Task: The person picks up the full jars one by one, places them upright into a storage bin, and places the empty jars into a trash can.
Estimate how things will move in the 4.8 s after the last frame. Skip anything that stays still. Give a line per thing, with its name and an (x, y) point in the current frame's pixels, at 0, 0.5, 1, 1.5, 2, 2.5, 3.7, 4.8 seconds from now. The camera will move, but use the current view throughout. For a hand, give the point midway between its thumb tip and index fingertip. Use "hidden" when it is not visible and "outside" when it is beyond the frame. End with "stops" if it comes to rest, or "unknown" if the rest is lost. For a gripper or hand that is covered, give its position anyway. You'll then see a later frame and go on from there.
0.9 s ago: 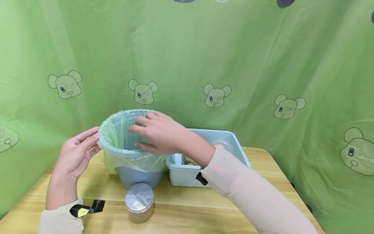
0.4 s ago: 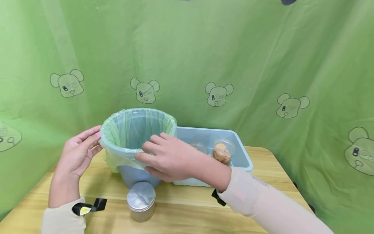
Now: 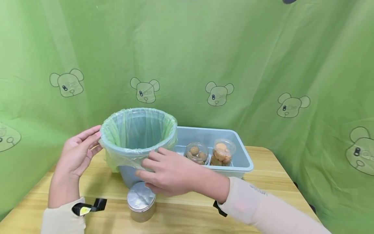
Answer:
empty clear jar with silver lid: (141, 202) (141, 202) (141, 202) (141, 203) (142, 207) (145, 215) (123, 195) (134, 126)
right hand: (152, 179) (150, 196) (143, 207) (140, 207) (145, 210) (148, 216) (123, 196) (135, 121)

